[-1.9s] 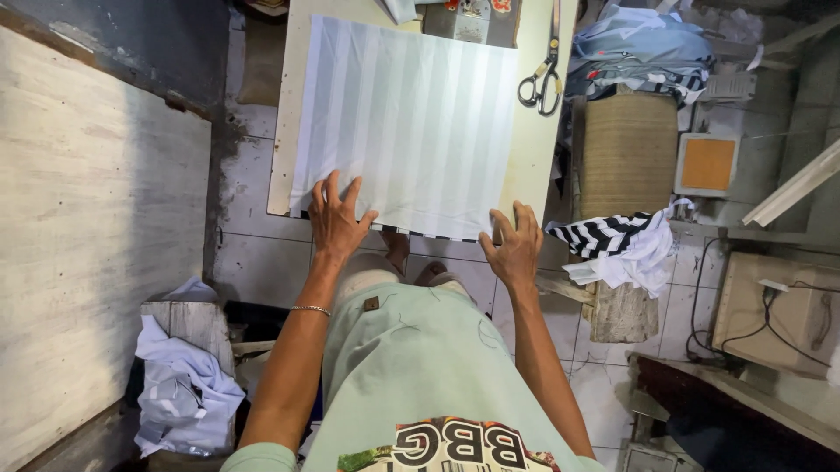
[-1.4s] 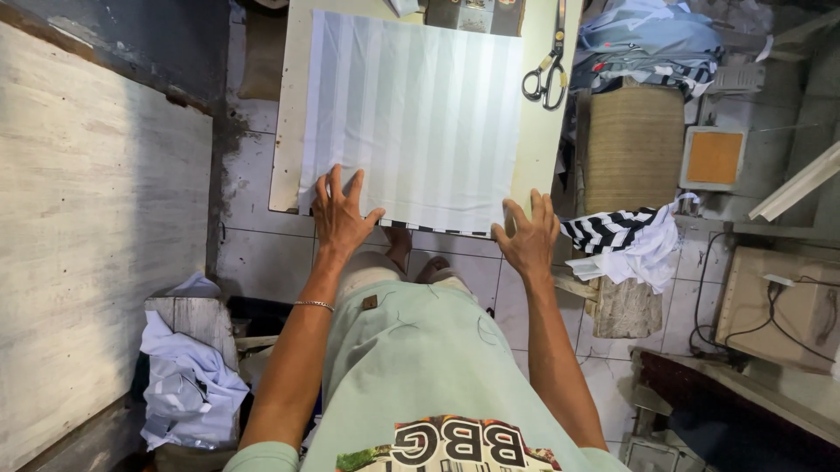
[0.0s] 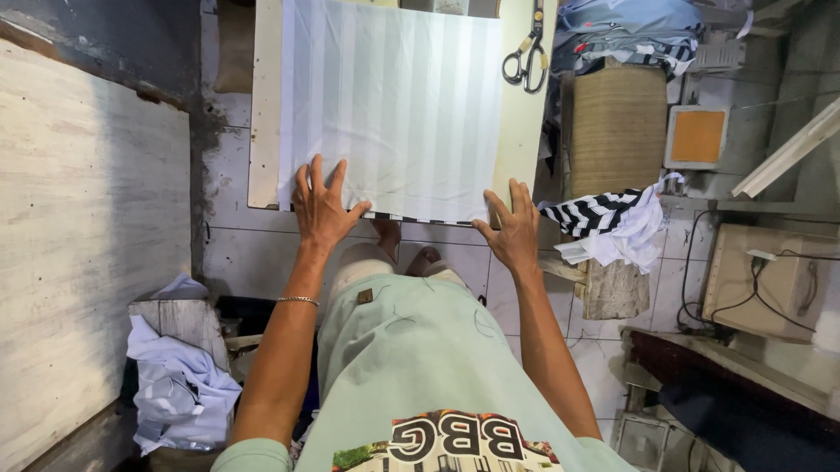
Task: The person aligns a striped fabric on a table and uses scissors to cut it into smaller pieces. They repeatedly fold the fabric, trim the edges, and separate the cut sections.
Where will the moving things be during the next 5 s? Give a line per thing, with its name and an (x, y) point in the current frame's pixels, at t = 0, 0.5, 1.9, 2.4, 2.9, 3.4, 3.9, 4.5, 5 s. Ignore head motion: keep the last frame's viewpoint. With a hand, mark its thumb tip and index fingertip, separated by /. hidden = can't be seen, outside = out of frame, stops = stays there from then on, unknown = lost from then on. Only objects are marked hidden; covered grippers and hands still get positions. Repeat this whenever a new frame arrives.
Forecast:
left hand: (367, 205)/(342, 165) (344, 199)/(316, 164) (293, 206)/(254, 173) (290, 201)/(256, 171) (296, 142)/(253, 119) (298, 139)/(256, 106) (301, 126)/(263, 90) (296, 184)/(251, 140) (294, 181)/(252, 142)
right hand: (474, 222)/(485, 193) (474, 222)/(486, 193) (476, 222)/(489, 191) (477, 222)/(489, 191) (478, 180)/(491, 148) (474, 175)/(491, 139) (467, 163)/(485, 126) (475, 216)/(506, 174) (475, 218)/(507, 173)

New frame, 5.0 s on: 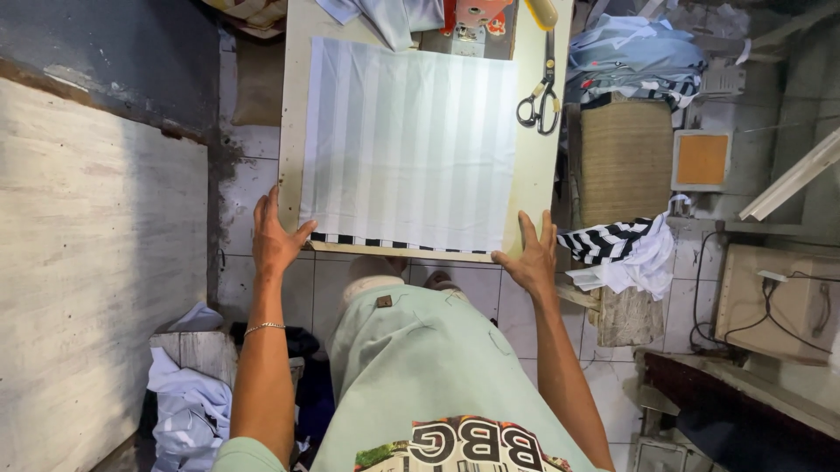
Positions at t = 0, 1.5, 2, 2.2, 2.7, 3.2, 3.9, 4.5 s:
black-handled tailor scissors: (545, 89) (546, 79) (541, 14) (543, 37) stops
left hand: (316, 224)/(276, 188) (378, 64)/(377, 39) (347, 35)/(355, 17) (338, 57)/(345, 42) (334, 63)/(336, 53) (328, 68)/(313, 24) (327, 47)/(328, 41) (316, 58)/(316, 55)
right hand: (491, 258)/(521, 214) (520, 110)/(539, 89) (509, 60)/(507, 31) (508, 70)/(510, 64) (508, 71)/(509, 62) (501, 81)/(520, 55) (513, 65)/(520, 60) (525, 84)/(521, 78)

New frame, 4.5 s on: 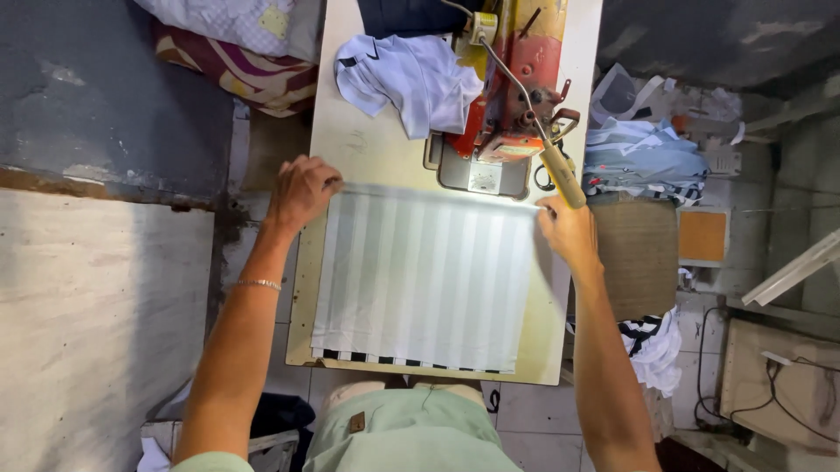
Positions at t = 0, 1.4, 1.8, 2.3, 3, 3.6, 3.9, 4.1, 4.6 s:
striped white fabric: (427, 278) (423, 326) (426, 318) (426, 317) (421, 315) stops
left hand: (338, 186)/(339, 183) (321, 335)/(312, 325) (318, 343)/(309, 334) (317, 345)/(305, 335) (316, 344)/(303, 333) (316, 343)/(302, 333) (316, 341)/(297, 327) (338, 345)/(322, 327) (358, 382)/(351, 361)
right hand: (543, 213)/(538, 207) (516, 360)/(531, 346) (509, 366)/(522, 351) (511, 365)/(525, 350) (510, 364)/(525, 350) (510, 369)/(523, 353) (530, 374)/(538, 357) (528, 378)/(531, 358) (556, 217)/(555, 202)

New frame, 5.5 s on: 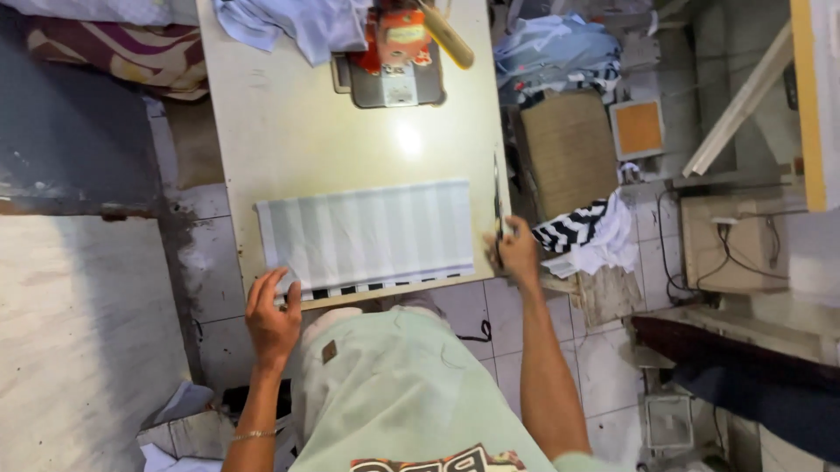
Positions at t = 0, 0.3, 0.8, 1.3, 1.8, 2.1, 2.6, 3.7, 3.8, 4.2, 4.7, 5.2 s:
black-handled tailor scissors: (499, 223) (493, 330) (471, 348) (473, 324) (472, 315) (472, 318) (469, 309) (469, 292) (469, 293) (466, 269) (467, 274) (463, 249)
left hand: (296, 281)/(287, 270) (373, 254)/(362, 234) (426, 253)/(413, 211) (431, 259)/(421, 214) stops
right hand: (484, 238)/(502, 221) (474, 344)/(492, 335) (461, 358)/(472, 345) (452, 342)/(476, 328) (455, 335)/(471, 328) (456, 336)/(469, 330) (449, 327)/(470, 320) (452, 311)/(463, 309) (452, 313)/(467, 310) (449, 288)/(467, 291) (449, 293)/(461, 293) (444, 262)/(462, 272)

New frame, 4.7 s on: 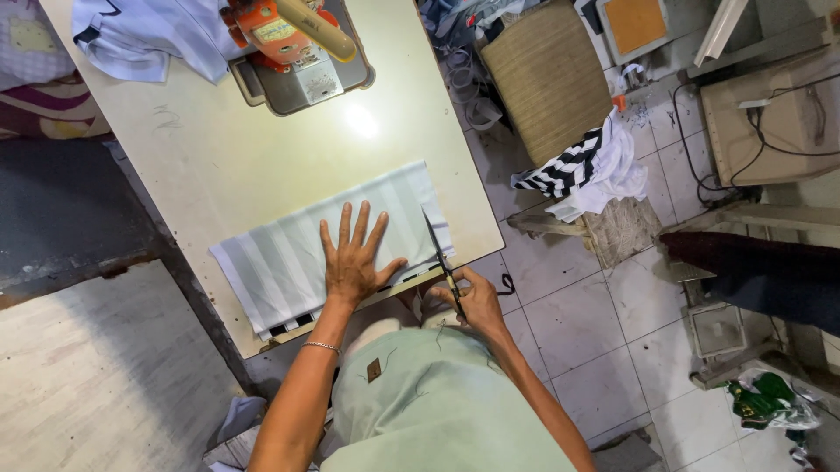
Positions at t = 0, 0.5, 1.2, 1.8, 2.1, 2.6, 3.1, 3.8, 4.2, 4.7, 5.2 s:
black-handled tailor scissors: (446, 269) (434, 245) (433, 246) (422, 226) (424, 227) (461, 256) (558, 390) (590, 361) (572, 372) (481, 314) (465, 335)
narrow fabric offcut strip: hidden hidden hidden hidden hidden (451, 201) (519, 318) stops
left hand: (408, 261)/(386, 215) (409, 262)/(386, 216) (407, 262)/(385, 216) (405, 261)/(384, 215) (405, 261)/(383, 215) (407, 264)/(384, 217) (398, 265)/(374, 220) (420, 326)/(404, 307) (419, 320)/(401, 303) (385, 279)/(364, 249) (387, 280)/(368, 250)
right hand: (431, 294)/(447, 288) (415, 267)/(441, 267) (417, 272)/(442, 264) (403, 249)/(429, 250) (407, 252)/(430, 250) (440, 261)/(455, 258) (554, 342)/(548, 361) (580, 364)/(590, 362) (560, 378)/(571, 356) (477, 337)/(482, 327) (463, 355)/(467, 342)

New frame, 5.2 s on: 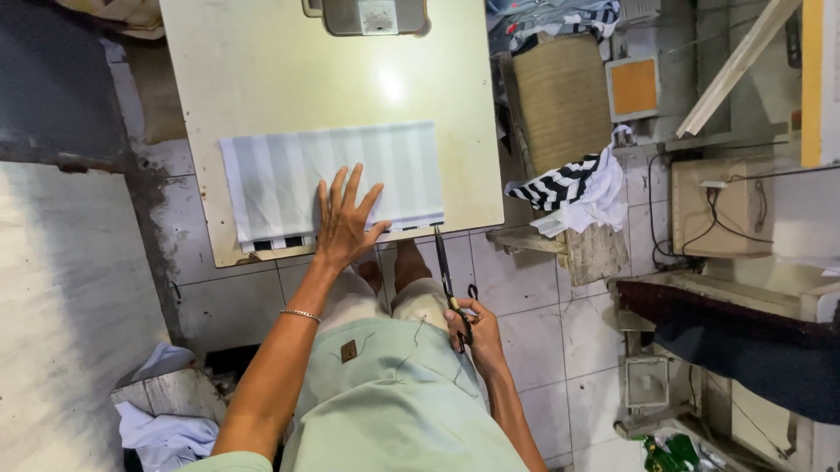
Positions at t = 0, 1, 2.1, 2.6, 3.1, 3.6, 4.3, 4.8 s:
black-handled tailor scissors: (450, 295) (444, 291) (418, 295) (430, 283) (427, 272) (429, 272) (426, 259) (426, 255)
right hand: (445, 312)/(449, 304) (447, 298)/(440, 299) (433, 299)/(421, 304) (426, 296)/(427, 289) (418, 288)/(424, 283) (418, 289)/(426, 286) (411, 278)/(424, 274) (411, 271)/(424, 270)

